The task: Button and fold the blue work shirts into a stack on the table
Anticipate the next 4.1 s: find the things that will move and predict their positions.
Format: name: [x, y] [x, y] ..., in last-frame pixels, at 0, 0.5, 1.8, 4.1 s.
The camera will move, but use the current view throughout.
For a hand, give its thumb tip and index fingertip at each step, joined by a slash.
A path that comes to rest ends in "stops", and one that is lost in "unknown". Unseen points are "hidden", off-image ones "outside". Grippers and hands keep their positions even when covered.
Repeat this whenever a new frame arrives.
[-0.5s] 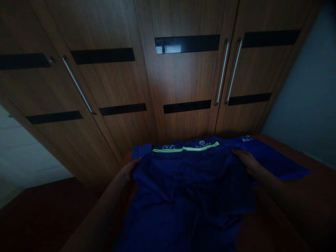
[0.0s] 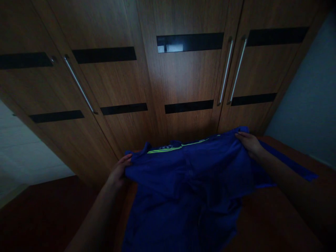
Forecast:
blue work shirt with reflective stripes: [188, 190] [186, 194] [184, 200] hidden
left hand: [134, 164]/[132, 156] [138, 162]/[134, 160] [137, 193]/[139, 189] unknown
right hand: [234, 134]/[233, 134] [230, 152]/[229, 149] [246, 175]/[236, 175] unknown

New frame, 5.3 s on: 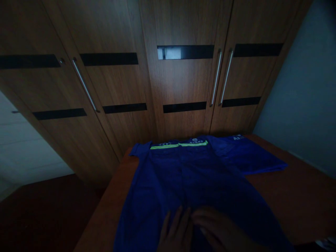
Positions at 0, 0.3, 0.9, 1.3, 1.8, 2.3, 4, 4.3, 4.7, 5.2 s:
blue work shirt with reflective stripes: [186, 190] [186, 192] [185, 192] [184, 190] [185, 191] [186, 190] hidden hidden hidden [179, 179]
left hand: [190, 237]/[194, 221] [190, 241]/[196, 225] [187, 246]/[193, 222] [147, 215]/[149, 193] [161, 181]/[159, 170] unknown
right hand: [202, 234]/[188, 225] [188, 205]/[182, 181] [176, 176]/[176, 163] [205, 179]/[204, 168] [206, 163]/[205, 157] [221, 147]/[224, 147] unknown

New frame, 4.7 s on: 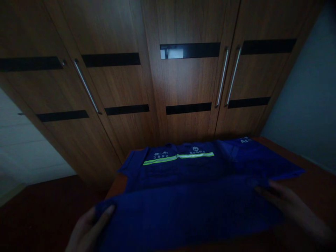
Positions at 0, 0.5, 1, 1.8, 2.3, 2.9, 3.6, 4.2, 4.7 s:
blue work shirt with reflective stripes: hidden [183, 186] [183, 185] [180, 194] [179, 195] [181, 197] [181, 197] [181, 197] [183, 199]

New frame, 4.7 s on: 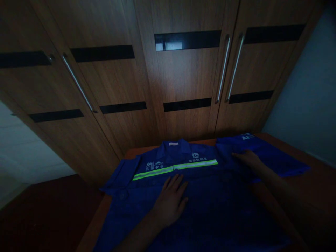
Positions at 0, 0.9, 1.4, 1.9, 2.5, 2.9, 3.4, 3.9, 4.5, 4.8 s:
left hand: [186, 200]/[191, 184] [146, 205]/[150, 191] [128, 184]/[129, 176] unknown
right hand: [231, 153]/[237, 151] [212, 188]/[207, 173] [211, 186]/[206, 172] [211, 185]/[206, 172] [211, 185]/[206, 172] [211, 185]/[206, 172] [213, 187]/[209, 175] [203, 165]/[205, 155] [208, 181]/[206, 167] [214, 188]/[210, 172]

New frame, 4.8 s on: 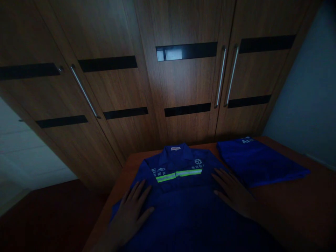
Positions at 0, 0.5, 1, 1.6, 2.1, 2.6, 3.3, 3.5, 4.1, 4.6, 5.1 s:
blue work shirt with reflective stripes: [183, 203] [183, 208] [184, 203] [184, 193] [186, 203] [184, 213] [186, 213] [186, 212] [187, 212] [185, 209] [185, 209]
left hand: [150, 210]/[152, 188] [141, 209]/[142, 191] [146, 166]/[144, 162] [148, 156]/[146, 158] [129, 199]/[133, 196] [126, 226]/[134, 218] [189, 211]/[189, 189] [179, 211]/[180, 188] [145, 214]/[146, 192] [184, 251]/[190, 229] outside/[189, 235]
right hand: [216, 192]/[211, 176] [224, 190]/[219, 178] [212, 156]/[208, 152] [206, 144]/[207, 145] [241, 183]/[233, 182] [253, 203]/[239, 199] [191, 206]/[182, 189] [199, 203]/[193, 185] [233, 201]/[228, 184] [213, 246]/[200, 226] [219, 247]/[205, 238]

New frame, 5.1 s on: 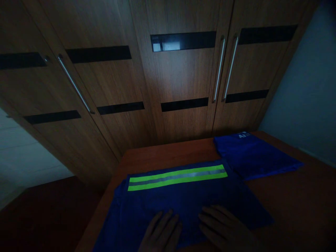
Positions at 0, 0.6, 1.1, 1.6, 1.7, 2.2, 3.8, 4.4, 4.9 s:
blue work shirt with reflective stripes: [181, 203] [182, 205] [182, 204] [182, 207] [180, 206] [183, 205] [171, 207] stops
left hand: [175, 245]/[184, 227] [189, 230]/[191, 201] [185, 234]/[187, 203] [182, 234]/[185, 204] [179, 236]/[183, 206] [185, 186]/[183, 172] [148, 226]/[162, 212] [155, 219]/[153, 199] [146, 230]/[146, 208]
right hand: [213, 238]/[199, 230] [195, 223]/[185, 202] [242, 197]/[240, 184] [236, 179]/[229, 186] [230, 177]/[224, 182] [230, 171]/[226, 167] [150, 195]/[155, 175] [213, 230]/[192, 198] [209, 227]/[187, 214]

